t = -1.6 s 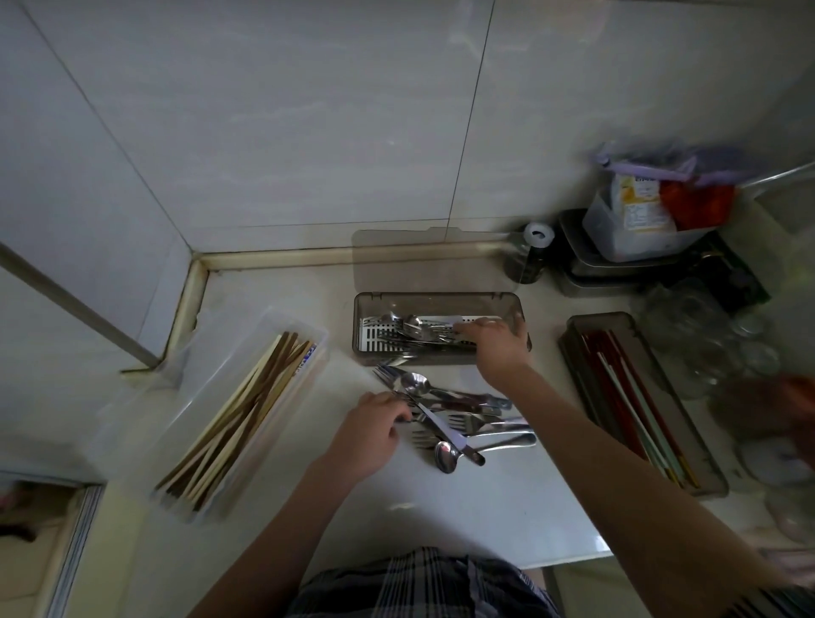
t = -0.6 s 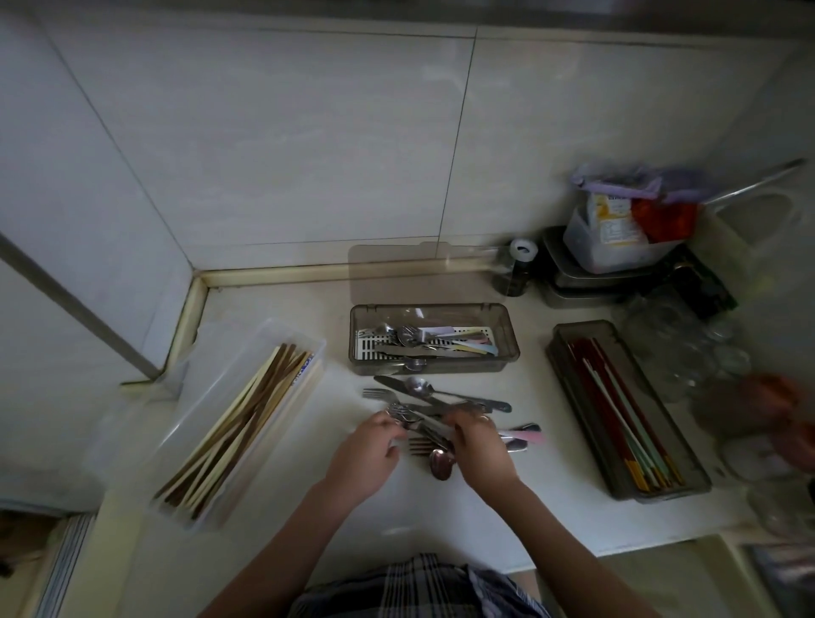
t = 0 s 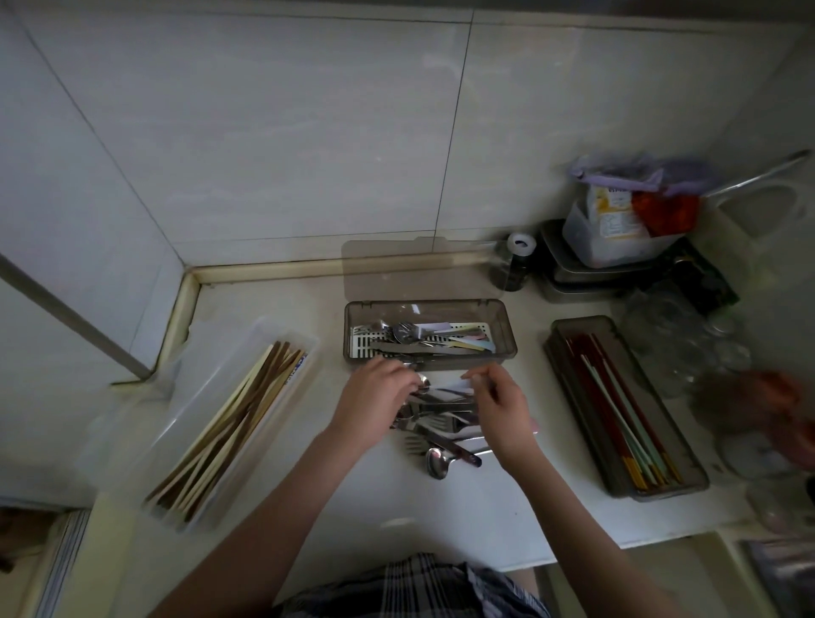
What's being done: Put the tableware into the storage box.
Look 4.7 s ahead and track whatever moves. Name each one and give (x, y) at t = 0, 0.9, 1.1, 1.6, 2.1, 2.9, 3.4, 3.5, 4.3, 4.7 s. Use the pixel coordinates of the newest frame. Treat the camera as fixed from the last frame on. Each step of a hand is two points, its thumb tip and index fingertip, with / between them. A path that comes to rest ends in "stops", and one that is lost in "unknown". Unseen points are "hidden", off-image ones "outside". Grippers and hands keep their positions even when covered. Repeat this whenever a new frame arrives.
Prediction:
pale-blue-handled spoon: (443, 387) (448, 334) (448, 334) (448, 334) hidden hidden hidden hidden hidden hidden
pink-handled fork: (474, 427) (487, 427) (484, 429) (462, 431) (432, 336) stops
steel table knife: (447, 445) (447, 445) (447, 445) (447, 445) (447, 445) (447, 445) (451, 444) (447, 439) (460, 393) (444, 341)
round steel spoon: (466, 456) (466, 456) (466, 456) (466, 456) (466, 456) (466, 456) (457, 444) (455, 441) (471, 411) (479, 434)
left hand: (414, 389)/(420, 377) (391, 361)/(405, 348) (408, 403)/(417, 394) (416, 408)/(411, 430) (381, 326)/(381, 338) (417, 397)/(415, 395) (423, 428)/(433, 417) (423, 427)/(432, 415) (432, 374)/(417, 395) (410, 339)/(418, 331)
right hand: (479, 377)/(466, 381) (498, 438)/(494, 429) (496, 435)/(493, 432) (477, 426)/(471, 424) (489, 440)/(499, 412) (473, 440)/(477, 442) (465, 424)/(465, 428) (453, 431)/(454, 431) (479, 408)/(483, 401) (486, 434)/(483, 428)

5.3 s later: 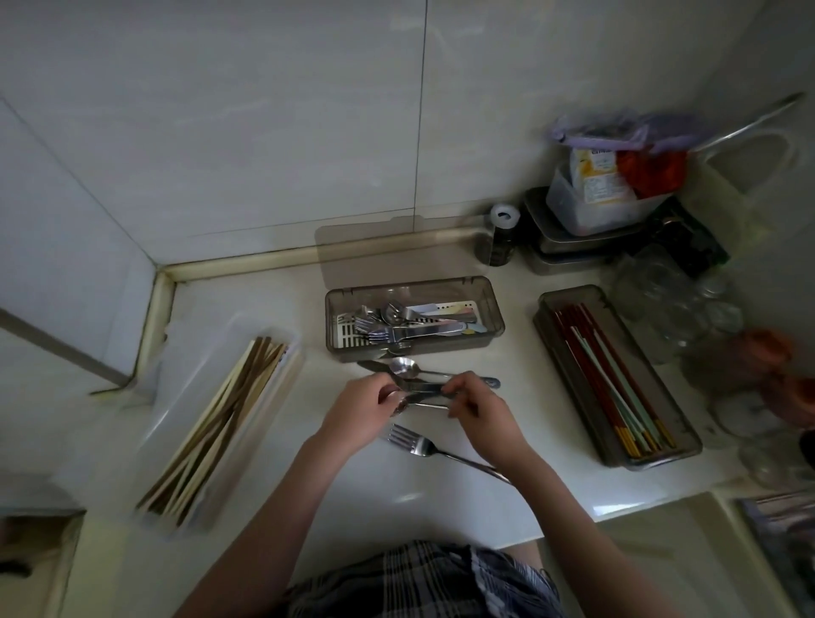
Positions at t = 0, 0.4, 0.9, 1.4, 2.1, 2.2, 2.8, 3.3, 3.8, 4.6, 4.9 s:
smoky cutlery box with white drain tray: (413, 317) (413, 317) (413, 317) (413, 317) (413, 317) (413, 317) (413, 317) (413, 317) (413, 316) (408, 334) (409, 344)
round steel spoon: (424, 399) (405, 331) (406, 321) hidden hidden hidden hidden hidden hidden hidden hidden
large steel fork: (453, 457) (453, 457) (449, 454) (454, 419) (424, 335) (427, 330) (403, 298) (422, 311) (422, 311) hidden hidden
long steel spoon: (441, 373) (441, 373) (441, 373) (441, 373) (441, 373) (441, 373) (441, 373) (439, 373) (428, 396) (432, 448) (431, 445)
steel dinner fork: (421, 387) (421, 387) (421, 387) (421, 387) (421, 387) (421, 387) (421, 387) (421, 387) (415, 405) (413, 461) (416, 457)
steel dinner fork: (415, 398) (415, 398) (415, 398) (415, 398) (415, 398) (415, 398) (415, 398) (415, 398) (411, 410) (408, 471) (409, 468)
steel table knife: (418, 384) (418, 384) (418, 384) (418, 384) (418, 384) (418, 384) (418, 384) (418, 384) (411, 395) (412, 456) (416, 455)
left hand: (401, 389)/(397, 396) (354, 317)/(358, 327) (362, 314)/(348, 309) (435, 380)/(423, 391) (380, 310)/(377, 316) (379, 305)/(377, 308) (356, 291)/(359, 296) (370, 317)/(360, 313) (385, 342)/(375, 340) (384, 377)/(379, 373) (378, 386)/(375, 382)
right hand: (455, 403)/(445, 394) (437, 448)/(454, 424) (435, 446)/(446, 438) (435, 415)/(445, 415) (477, 400)/(482, 383) (470, 405)/(475, 387) (459, 409)/(461, 383) (462, 404)/(462, 381) (442, 406)/(430, 396) (448, 451)/(440, 446) (447, 447)/(439, 441)

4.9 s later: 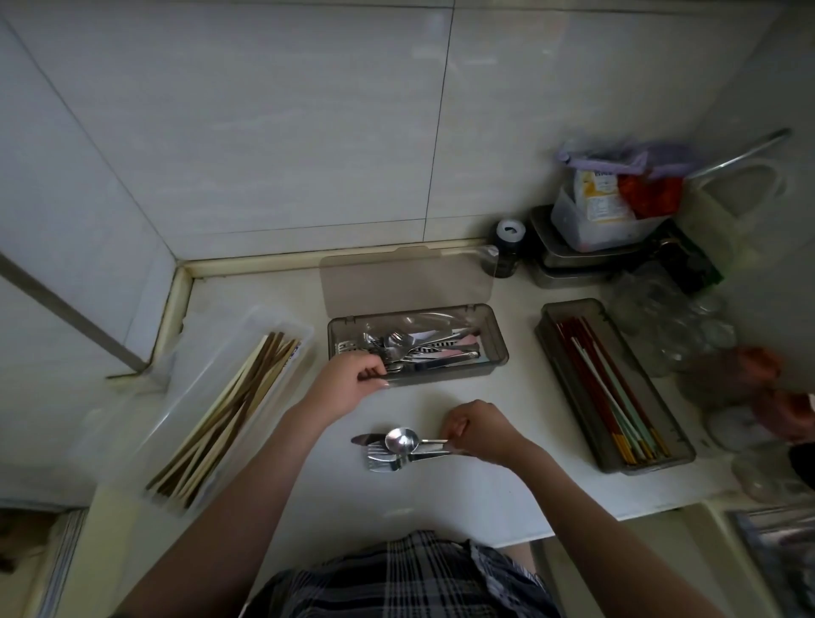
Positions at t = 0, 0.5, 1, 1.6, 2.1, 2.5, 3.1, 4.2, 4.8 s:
long steel spoon: (434, 442) (440, 346) (429, 368) (429, 368) (429, 368) (429, 368) (429, 368) hidden hidden
steel dinner fork: (418, 452) (418, 452) (418, 452) (422, 441) (419, 421) (443, 345) (432, 345) hidden hidden
steel dinner fork: (415, 457) (415, 457) (415, 457) (415, 457) (415, 457) (422, 444) (417, 444) (423, 353) (426, 350)
steel table knife: (419, 445) (419, 445) (419, 445) (419, 445) (419, 445) (419, 445) (419, 445) (427, 445) (440, 453)
left hand: (385, 383)/(382, 379) (360, 381)/(362, 377) (373, 440)/(381, 430) (360, 428)/(364, 414) (355, 434)/(357, 434) (381, 453)/(376, 437) (376, 441)/(372, 442) (362, 429)/(368, 408) (424, 479)/(439, 458)
right hand: (449, 445)/(442, 440) (460, 357)/(448, 355) (447, 414)/(454, 402) (442, 446)/(452, 439) (438, 427)/(438, 435) (473, 350)/(464, 350) (450, 418)/(435, 408) (446, 360)/(445, 353) (464, 475)/(457, 459)

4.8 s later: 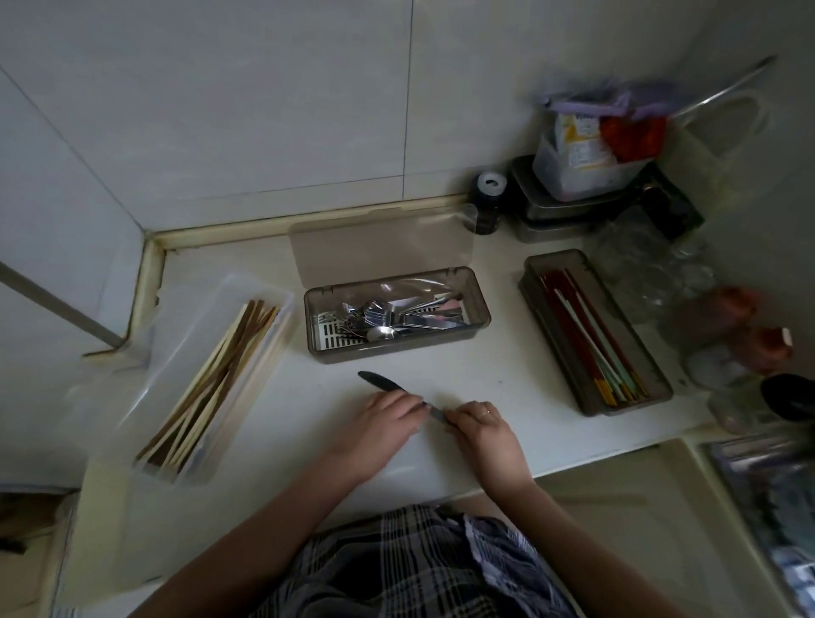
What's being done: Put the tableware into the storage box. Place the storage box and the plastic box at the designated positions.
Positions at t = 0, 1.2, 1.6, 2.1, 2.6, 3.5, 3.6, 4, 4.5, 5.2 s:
smoky cutlery box with white drain tray: (396, 313) (397, 310) (397, 311) (405, 325) (406, 328) (406, 328) (407, 327) (409, 331) (406, 328) (416, 313)
steel table knife: (427, 406) (421, 314) hidden hidden hidden hidden hidden hidden hidden hidden
left hand: (413, 433)/(427, 413) (390, 327)/(393, 328) (409, 346)/(402, 345) (405, 362)/(407, 355) (394, 354)/(371, 307) (353, 260)/(336, 207) (346, 257)/(339, 221) (342, 304)/(351, 293) (353, 370)/(355, 348) (351, 373)/(367, 342)
right hand: (453, 428)/(445, 413) (454, 336)/(439, 319) (454, 343)/(443, 330) (463, 336)/(454, 339) (452, 331)/(446, 341) (453, 240)/(452, 202) (456, 240)/(451, 217) (481, 293)/(465, 281) (470, 352)/(459, 333) (627, 318)/(660, 277)

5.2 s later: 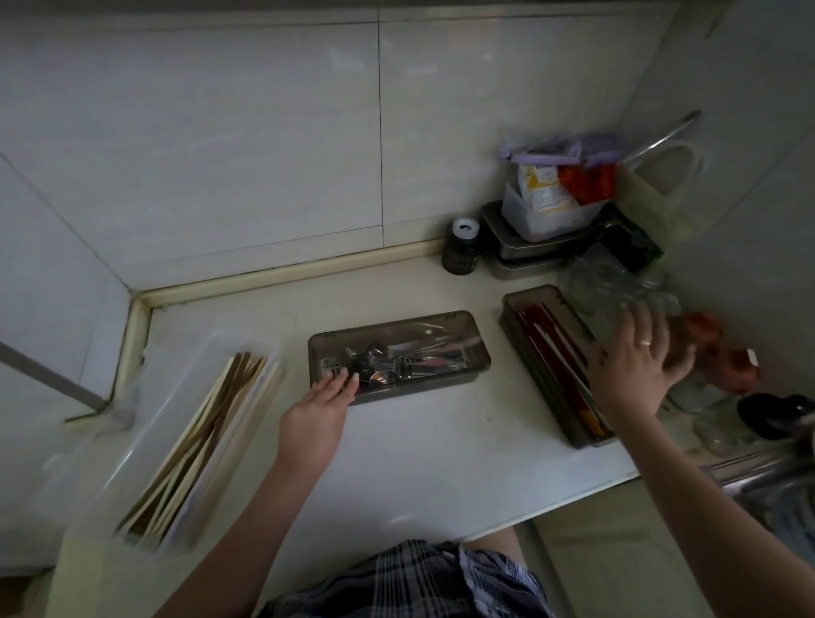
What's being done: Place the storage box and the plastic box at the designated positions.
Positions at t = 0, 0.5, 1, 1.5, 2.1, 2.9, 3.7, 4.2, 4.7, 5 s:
clear plastic box of wooden chopsticks: (194, 445) (194, 445) (194, 445) (203, 434) (210, 440) (228, 408) (239, 385) (222, 344) (212, 306) (211, 293)
left hand: (339, 420)/(354, 388) (339, 406)/(354, 381) (349, 402)/(356, 388) (139, 478)/(85, 484) (95, 500)/(84, 497) (184, 437)/(132, 432) (238, 433)/(203, 402) (193, 373)/(190, 325) (201, 324)/(187, 287) (201, 319)/(194, 282)
right hand: (601, 348)/(627, 308) (577, 370)/(573, 320) (509, 393)/(546, 357) (335, 390)/(334, 345) (344, 406)/(339, 357) (332, 371)/(313, 336) (318, 363)/(279, 331) (321, 349)/(281, 326) (301, 324)/(264, 285) (299, 313)/(259, 274)

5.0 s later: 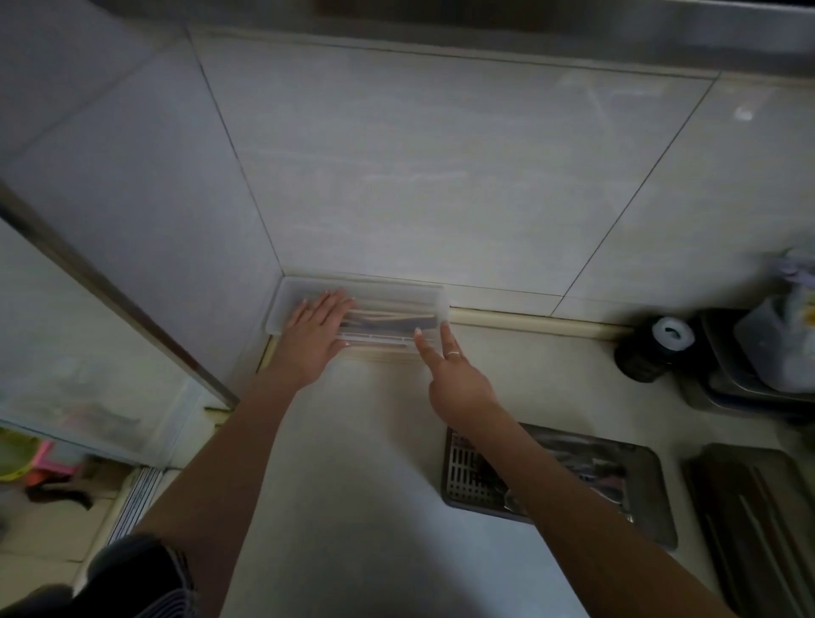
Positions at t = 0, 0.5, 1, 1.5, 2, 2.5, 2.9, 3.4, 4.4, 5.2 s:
smoky cutlery box with white drain tray: (558, 483) (558, 483) (554, 483) (555, 375) (552, 340) (593, 379) stops
smoky box of colored chopsticks: (765, 542) (765, 542) (765, 542) (765, 542) (765, 542) (774, 573) (708, 540) (554, 429) (544, 324) (523, 323)
left hand: (343, 342)/(348, 302) (344, 335)/(345, 293) (489, 518)/(511, 479) (481, 388)/(514, 348) (477, 356)/(497, 318) (538, 407)/(564, 349) (671, 544)/(759, 506) (588, 483)/(580, 398) (525, 361)/(497, 304) (511, 350)/(494, 299)
right hand: (445, 378)/(418, 322) (448, 380)/(435, 330) (598, 537)/(594, 477) (619, 418)/(578, 358) (600, 384)/(564, 327) (722, 520)/(791, 483) (718, 617)/(807, 552) (612, 496)/(643, 431) (673, 346)/(671, 338) (625, 335)/(652, 316)

